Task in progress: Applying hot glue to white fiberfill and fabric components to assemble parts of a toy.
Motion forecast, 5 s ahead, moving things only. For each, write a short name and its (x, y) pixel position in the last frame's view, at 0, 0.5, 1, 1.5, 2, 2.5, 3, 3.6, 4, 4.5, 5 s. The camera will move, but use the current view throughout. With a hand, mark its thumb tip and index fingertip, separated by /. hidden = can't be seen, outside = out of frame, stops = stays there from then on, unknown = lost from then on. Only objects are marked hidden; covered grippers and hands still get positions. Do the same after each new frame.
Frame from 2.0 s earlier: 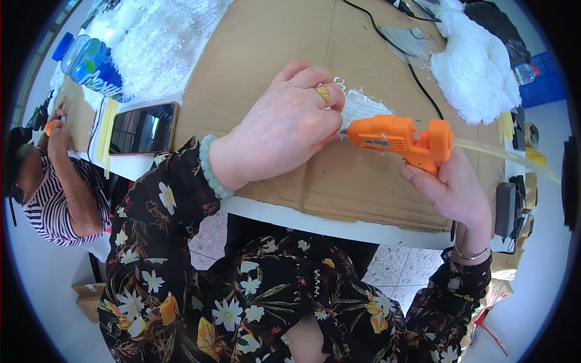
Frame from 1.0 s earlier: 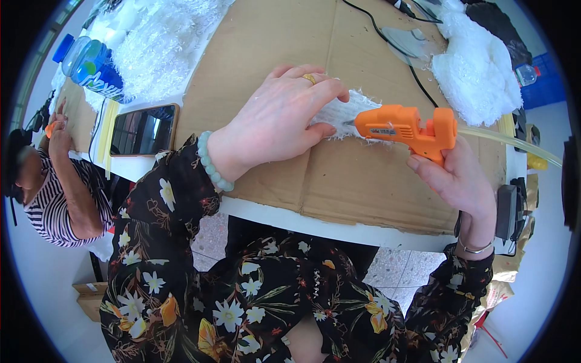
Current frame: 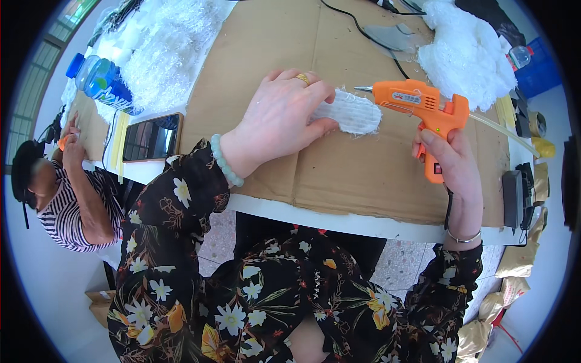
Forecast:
orange hot glue gun: (425, 108) (421, 111) (417, 115) (431, 118) (431, 105) (402, 99) (399, 96) (408, 108) (411, 117) (393, 111) (409, 124)
white fluffy fabric piece: (338, 112) (328, 106) (328, 106) (328, 106) (324, 104) (337, 113) (334, 108) (327, 113) (324, 116) (322, 121) (309, 124)
left hand: (327, 122)/(324, 99) (299, 85)/(299, 71) (322, 161)/(324, 133) (318, 93)/(324, 78) (311, 120)/(310, 87) (324, 149)/(320, 117) (319, 139)/(317, 109) (311, 142)/(305, 117) (313, 143)/(295, 126) (312, 146)/(293, 130) (298, 149)/(276, 135)

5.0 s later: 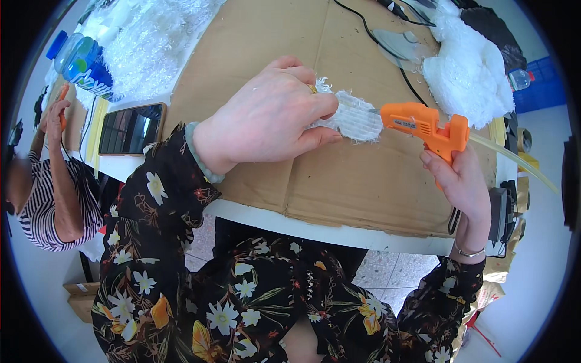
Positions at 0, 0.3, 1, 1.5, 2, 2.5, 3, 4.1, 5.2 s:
orange hot glue gun: (428, 127) (425, 126) (444, 123) (442, 126) (441, 127) (436, 123) (439, 124) (449, 130) (463, 142)
white fluffy fabric piece: (340, 114) (342, 114) (361, 104) (366, 105) (364, 105) (368, 106) (372, 104) (388, 105) (413, 127)
left hand: (334, 134)/(313, 117) (336, 134)/(314, 118) (358, 151)/(372, 122) (363, 148)/(376, 122) (367, 150)/(375, 125) (370, 151)/(379, 124) (375, 147)/(382, 123) (390, 140)/(396, 121) (410, 143)/(405, 121)
right hand: (428, 159)/(431, 144) (427, 156)/(431, 143) (442, 154)/(444, 142) (443, 157)/(444, 144) (442, 159)/(442, 145) (437, 154)/(439, 141) (441, 154)/(444, 139) (449, 160)/(451, 149) (463, 170)/(465, 159)

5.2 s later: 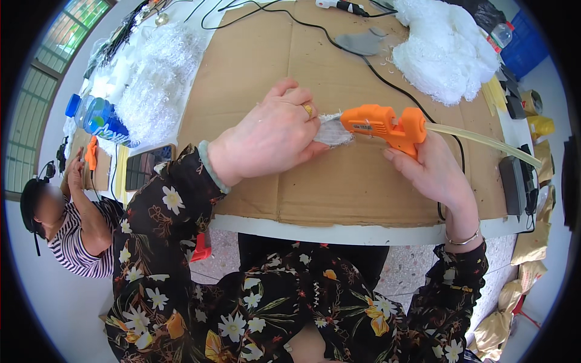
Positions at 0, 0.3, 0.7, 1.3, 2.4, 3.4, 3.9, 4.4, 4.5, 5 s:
orange hot glue gun: (388, 126) (391, 127) (441, 122) (443, 124) (431, 139) (445, 181) (449, 180) (451, 184) (454, 184) (450, 177)
white fluffy fabric piece: (325, 130) (331, 132) (335, 129) (340, 123) (294, 132) (317, 161) (317, 162) (318, 166) (323, 168) (317, 171)
left hand: (319, 145)/(310, 127) (329, 146)/(330, 118) (330, 150)/(331, 123) (338, 135)/(342, 112) (273, 107)/(287, 105) (282, 143)/(298, 122) (289, 152)/(294, 122) (286, 155)/(291, 128) (297, 154)/(303, 128) (275, 173)/(296, 122)
right hand: (393, 155)/(398, 143) (398, 158)/(402, 144) (435, 151)/(433, 144) (436, 150)/(432, 140) (423, 163)/(418, 152) (433, 203)/(432, 190) (437, 205)/(436, 191) (438, 206)/(436, 193) (440, 208)/(439, 195) (438, 203)/(437, 188)

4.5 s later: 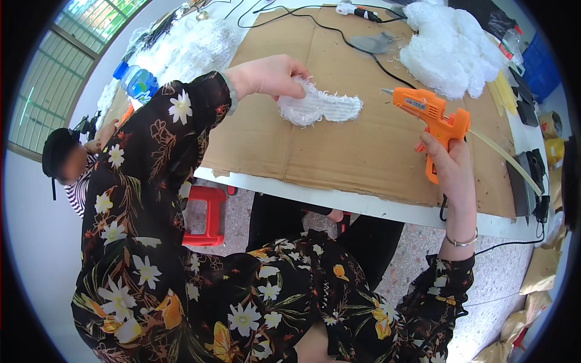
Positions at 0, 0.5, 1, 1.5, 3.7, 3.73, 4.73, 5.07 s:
orange hot glue gun: (434, 115) (429, 110) (434, 109) (435, 109) (341, 99) (340, 99) (334, 100) (330, 104)
white fluffy fabric piece: (318, 106) (313, 107) (319, 107) (322, 106) (288, 100) (288, 101) (286, 105) (284, 108)
left hand: (298, 95)/(306, 82) (280, 110)/(300, 76) (285, 105)/(303, 77) (297, 108)/(307, 76) (293, 90)/(299, 85) (293, 90)/(298, 85) (290, 94)/(293, 90) (291, 96)/(292, 92)
right hand: (424, 137)/(423, 131) (421, 132)/(421, 126) (425, 130)/(425, 124) (426, 129)/(426, 125) (338, 116)/(344, 110) (337, 116)/(344, 110) (329, 117)/(337, 115) (326, 120)/(335, 120)

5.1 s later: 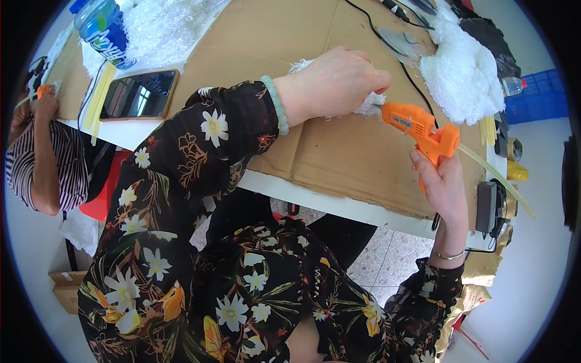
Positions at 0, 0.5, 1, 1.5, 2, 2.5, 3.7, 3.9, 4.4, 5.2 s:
orange hot glue gun: (423, 131) (421, 124) (415, 135) (415, 134) (407, 130) (412, 126) (419, 131) (424, 132) (431, 130) (428, 121)
white fluffy fabric piece: (362, 107) (360, 106) (358, 109) (358, 108) (341, 109) (346, 107) (349, 106) (346, 106) (357, 104) (355, 97)
left hand: (368, 90)/(373, 87) (363, 88)/(369, 86) (359, 93)/(365, 88) (362, 93)/(366, 89) (358, 84)/(365, 85) (361, 81)/(368, 84) (359, 79)/(376, 84) (357, 78)/(372, 83) (365, 80)/(378, 84) (361, 74)/(372, 78)
right hand: (417, 151)/(418, 150) (414, 147)/(416, 148) (411, 157)/(412, 154) (409, 159)/(413, 155) (402, 158)/(405, 149) (407, 154)/(409, 143) (415, 157)/(416, 148) (418, 157)/(420, 147) (426, 157)/(429, 140) (425, 145)/(430, 135)

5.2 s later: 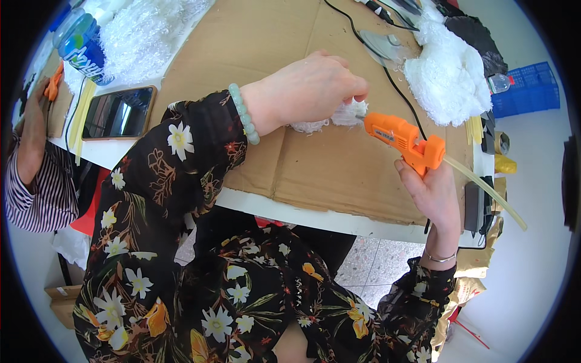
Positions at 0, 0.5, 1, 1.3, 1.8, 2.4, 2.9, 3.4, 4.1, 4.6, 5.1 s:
orange hot glue gun: (408, 141) (411, 142) (404, 149) (395, 146) (391, 143) (404, 147) (414, 145) (417, 148) (516, 148) (502, 182) (502, 178)
white fluffy fabric piece: (332, 118) (341, 121) (338, 124) (333, 123) (329, 123) (340, 120) (346, 120) (353, 120) (384, 130) (427, 175) (425, 170)
right hand: (403, 165)/(409, 154) (406, 165)/(411, 157) (400, 174)/(404, 162) (390, 172)/(394, 160) (387, 168)/(392, 159) (400, 172)/(405, 166) (407, 170)/(411, 161) (416, 174)/(421, 163) (509, 150)/(501, 150) (500, 182)/(491, 183) (500, 178)/(489, 179)

